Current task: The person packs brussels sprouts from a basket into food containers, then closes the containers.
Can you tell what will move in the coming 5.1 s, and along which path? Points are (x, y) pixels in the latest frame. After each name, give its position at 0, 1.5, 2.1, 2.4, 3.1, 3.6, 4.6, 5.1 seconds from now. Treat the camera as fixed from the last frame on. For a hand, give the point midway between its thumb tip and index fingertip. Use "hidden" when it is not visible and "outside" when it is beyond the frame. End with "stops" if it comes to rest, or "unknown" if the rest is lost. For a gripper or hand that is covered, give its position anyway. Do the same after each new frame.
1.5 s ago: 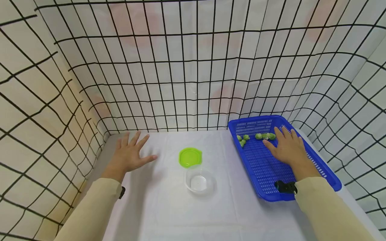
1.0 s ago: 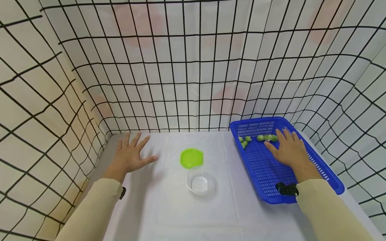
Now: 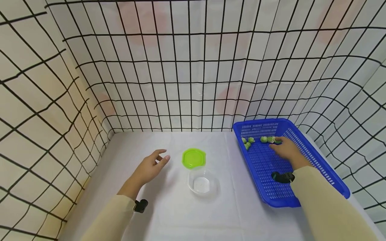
pale green brussels sprout: (264, 139) (264, 139) (262, 139) (263, 139) (263, 139) (264, 139) (261, 128) (260, 124)
left hand: (172, 154) (193, 176) (192, 173) (193, 175) (190, 171) stops
right hand: (275, 142) (267, 140) (266, 140) (266, 139) (267, 140) (267, 139) (264, 128) (262, 124)

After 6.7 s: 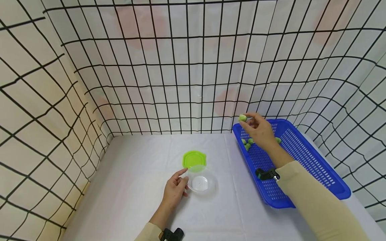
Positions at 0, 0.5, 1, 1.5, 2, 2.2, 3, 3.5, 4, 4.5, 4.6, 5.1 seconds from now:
pale green brussels sprout: (242, 118) (238, 121) (232, 124) (223, 134) (211, 147) (207, 154) (203, 173) (204, 182) stops
right hand: (243, 119) (239, 121) (234, 125) (225, 135) (213, 148) (208, 155) (205, 175) (207, 180) (207, 177) (209, 163) (211, 158) (227, 135)

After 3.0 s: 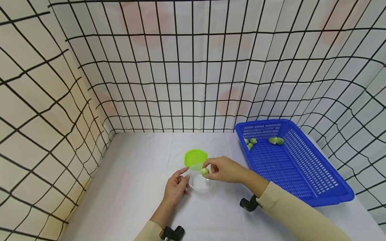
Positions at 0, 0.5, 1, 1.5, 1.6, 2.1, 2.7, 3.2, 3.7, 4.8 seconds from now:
pale green brussels sprout: (205, 172) (206, 181) stops
right hand: (207, 174) (209, 179) (209, 176) (211, 162) (213, 157) (230, 134) (256, 121) (272, 131) (276, 139) (274, 140)

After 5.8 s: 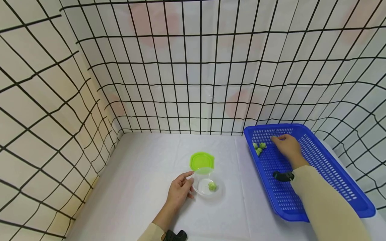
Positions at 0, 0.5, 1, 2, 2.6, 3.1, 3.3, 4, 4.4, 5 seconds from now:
small green brussels sprout: (274, 139) (268, 135) (262, 129) (242, 126) (227, 136) (214, 153) (211, 161) (210, 177) (210, 179) (202, 190)
right hand: (278, 139) (272, 134) (265, 128) (244, 126) (230, 136) (217, 153) (214, 162) (212, 177) (212, 178) (214, 174)

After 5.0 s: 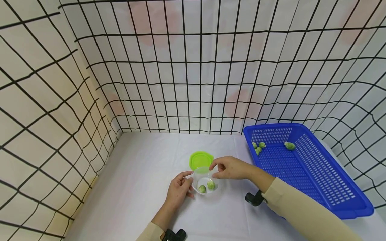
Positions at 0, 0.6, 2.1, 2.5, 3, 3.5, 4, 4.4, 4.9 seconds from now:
large oval brussels sprout: (290, 146) (290, 146) (290, 146) (290, 146) (290, 145) (290, 145) (290, 145) (289, 142) (285, 135)
right hand: (214, 174) (218, 158) (280, 129) (293, 138) (293, 146) (294, 146) (293, 146) (293, 142) (288, 135)

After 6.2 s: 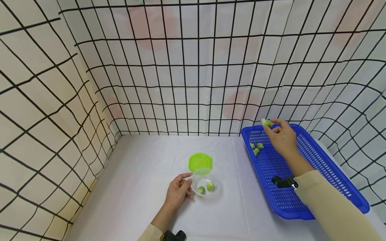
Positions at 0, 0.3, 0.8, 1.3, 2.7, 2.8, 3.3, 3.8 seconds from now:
large oval brussels sprout: (267, 123) (261, 121) (248, 123) (235, 133) (207, 171) (207, 173) (206, 180) (206, 180)
right hand: (269, 123) (263, 121) (250, 124) (237, 134) (210, 173) (209, 175) (211, 175) (213, 168)

